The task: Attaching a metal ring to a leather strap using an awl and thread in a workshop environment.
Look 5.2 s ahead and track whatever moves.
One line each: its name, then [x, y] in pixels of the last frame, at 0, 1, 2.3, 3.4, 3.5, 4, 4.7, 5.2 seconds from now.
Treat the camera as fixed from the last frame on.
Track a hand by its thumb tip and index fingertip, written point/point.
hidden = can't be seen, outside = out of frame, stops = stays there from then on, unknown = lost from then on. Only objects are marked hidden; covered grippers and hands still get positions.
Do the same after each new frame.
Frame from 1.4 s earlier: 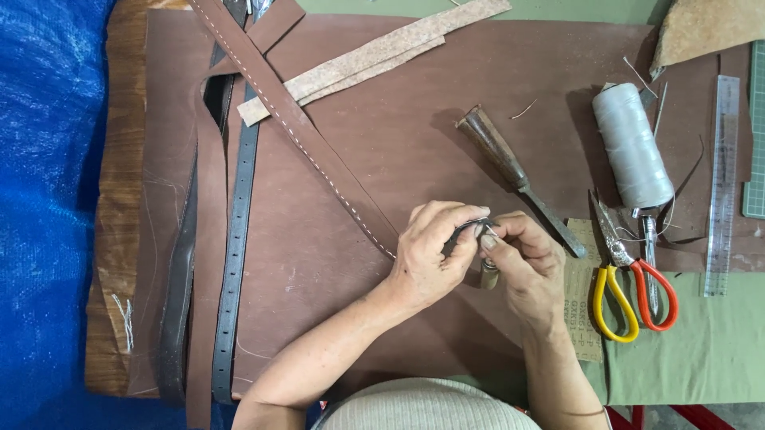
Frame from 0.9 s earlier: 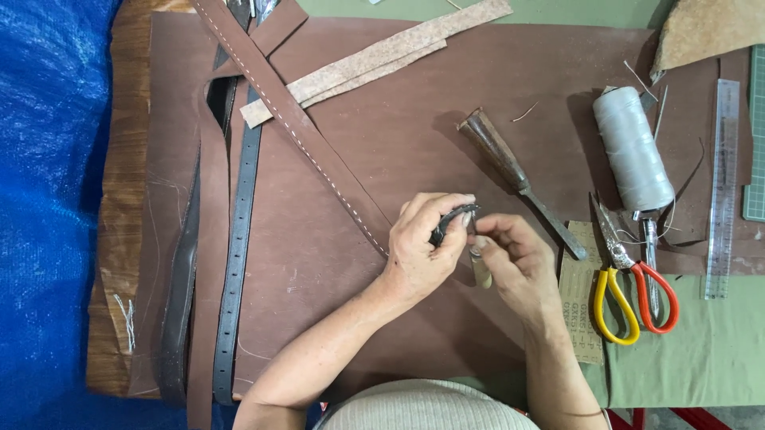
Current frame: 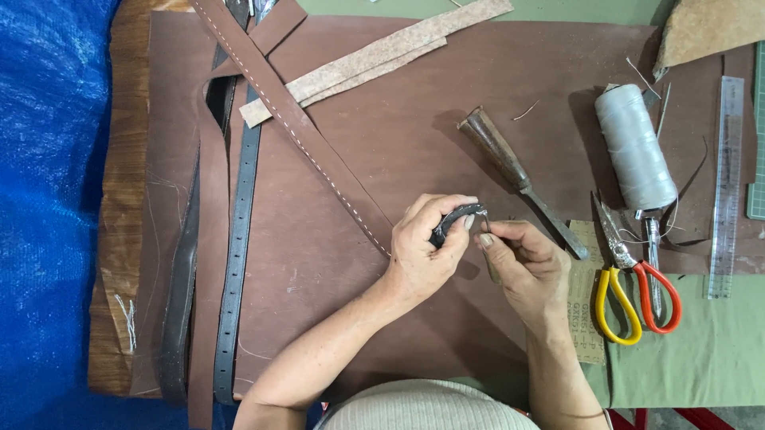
brown and black leather strap with white stitching: [449, 219] [454, 217] [450, 219] [456, 228] [458, 229] [452, 231] [451, 228] [431, 196]
awl with light wooden handle: [491, 260] [493, 278] [500, 294] [482, 244] [482, 245] [474, 275] [466, 279] [466, 279]
left hand: [465, 216]/[473, 200] [471, 220]/[472, 199] [465, 215]/[466, 207] [475, 224]/[483, 211] [478, 226]/[488, 213] [472, 232]/[476, 199] [473, 225]/[478, 200] [446, 198]/[440, 177]
right hand: [481, 238]/[484, 228] [486, 243]/[489, 235] [489, 252]/[477, 247] [496, 227]/[488, 222] [494, 228]/[490, 225] [508, 222]/[497, 225] [505, 234]/[500, 235] [599, 272]/[572, 265]

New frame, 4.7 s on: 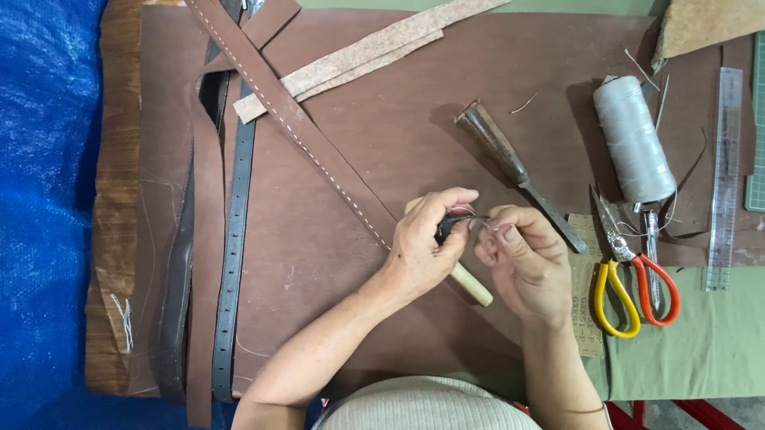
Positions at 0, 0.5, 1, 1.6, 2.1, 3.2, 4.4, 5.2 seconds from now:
brown and black leather strap with white stitching: [447, 223] [426, 191] [445, 187] [469, 198] [485, 187] [460, 204] [454, 200] [447, 198]
left hand: [469, 220]/[473, 195] [442, 193]/[435, 172] [454, 196]/[447, 177] [472, 224]/[472, 187] [457, 223]/[464, 212] [466, 214]/[466, 188] [463, 221]/[457, 216] [471, 218]/[469, 199]
right hand: [501, 229]/[496, 230] [595, 266]/[568, 258] [641, 188]/[648, 183] [505, 180]/[505, 178] [541, 157]/[538, 159] [482, 194]/[477, 194] [486, 221]/[489, 211] [477, 219]/[479, 208]

